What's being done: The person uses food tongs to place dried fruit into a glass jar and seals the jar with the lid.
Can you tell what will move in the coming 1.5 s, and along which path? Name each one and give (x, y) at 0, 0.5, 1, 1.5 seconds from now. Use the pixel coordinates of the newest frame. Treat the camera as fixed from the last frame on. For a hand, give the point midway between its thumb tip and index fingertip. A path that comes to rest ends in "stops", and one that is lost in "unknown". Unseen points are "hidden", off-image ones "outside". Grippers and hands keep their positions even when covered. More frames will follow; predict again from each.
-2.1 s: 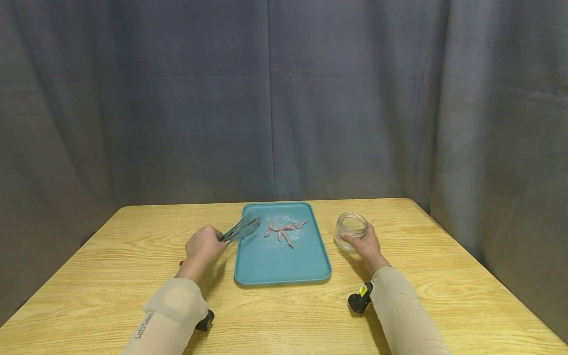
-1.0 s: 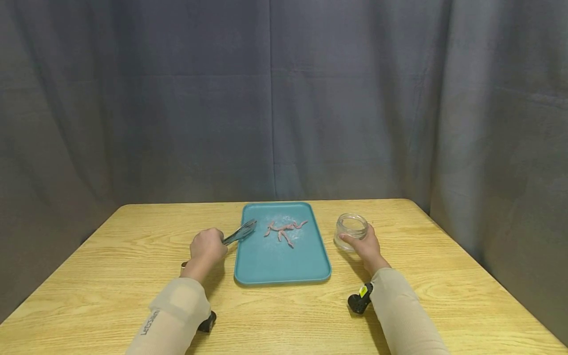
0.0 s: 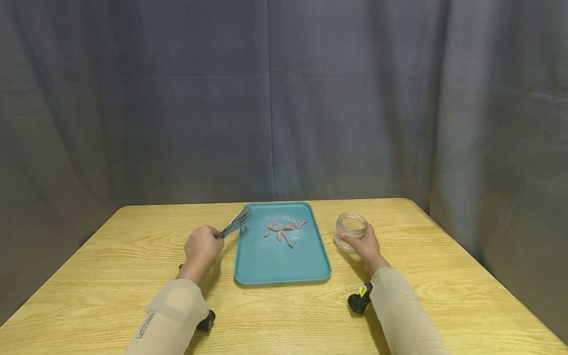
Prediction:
metal food tongs: (231, 227) (233, 221) (244, 210) (269, 200)
pink dried fruit strip: (244, 227) (257, 218) (270, 210) (284, 201)
left hand: (226, 237) (228, 232) (239, 222) (261, 210)

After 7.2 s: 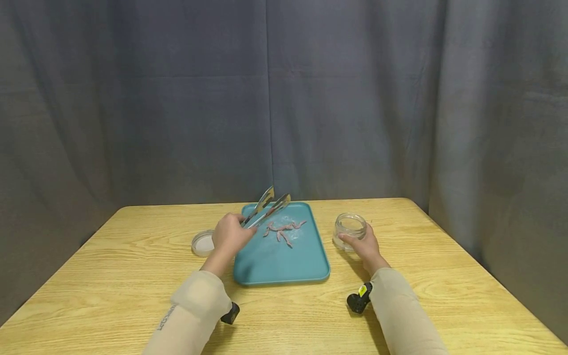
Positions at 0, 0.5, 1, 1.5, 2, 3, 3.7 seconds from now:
metal food tongs: (260, 212) (251, 227) (251, 235) (252, 236) (249, 237) (246, 216) (265, 205)
pink dried fruit strip: (266, 231) (266, 231) (267, 229) (267, 228) (267, 226) (270, 200) (292, 185)
left hand: (255, 223) (245, 236) (242, 245) (241, 248) (240, 248) (240, 230) (260, 216)

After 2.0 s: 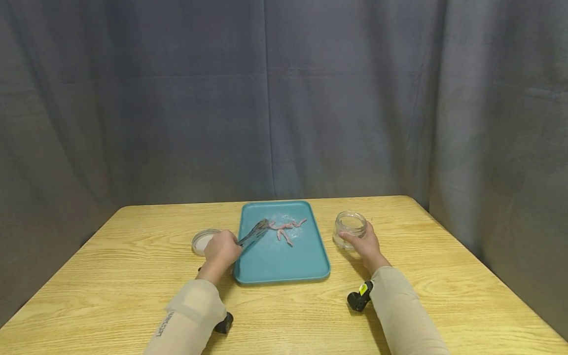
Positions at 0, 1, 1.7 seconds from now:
metal food tongs: (249, 236) (246, 215) (264, 204)
pink dried fruit strip: (267, 225) (270, 198) (292, 183)
left hand: (240, 247) (240, 229) (260, 215)

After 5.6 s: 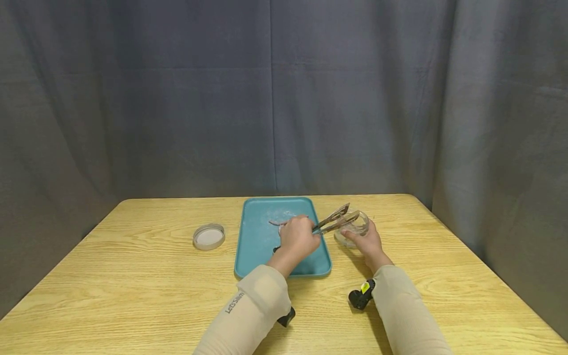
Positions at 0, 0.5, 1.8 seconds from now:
metal food tongs: (328, 223) (328, 221) (308, 213)
left hand: (314, 233) (317, 226) (301, 216)

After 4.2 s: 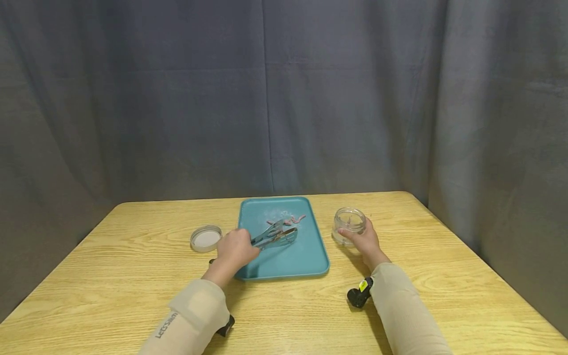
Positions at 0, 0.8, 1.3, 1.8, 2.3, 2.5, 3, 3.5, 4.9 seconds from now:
metal food tongs: (268, 237) (265, 237) (264, 236) (263, 232) (263, 217) (268, 210) (286, 203) (305, 202) (329, 223)
pink dried fruit strip: hidden hidden hidden hidden (286, 205) (292, 198) (311, 191) (331, 190) hidden
left hand: (253, 246) (252, 244) (251, 245) (249, 244) (254, 230) (259, 223) (277, 215) (296, 214) (316, 233)

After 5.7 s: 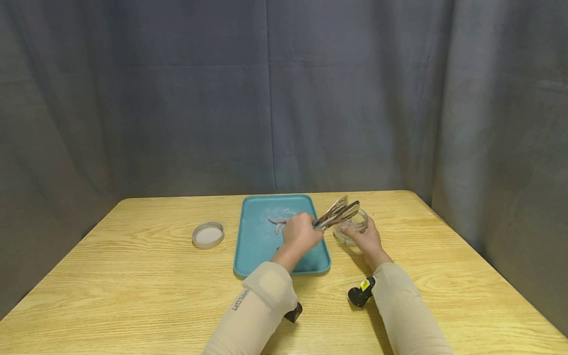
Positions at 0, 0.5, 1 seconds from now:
metal food tongs: (331, 218) (319, 209) (299, 198)
left hand: (318, 229) (309, 217) (292, 210)

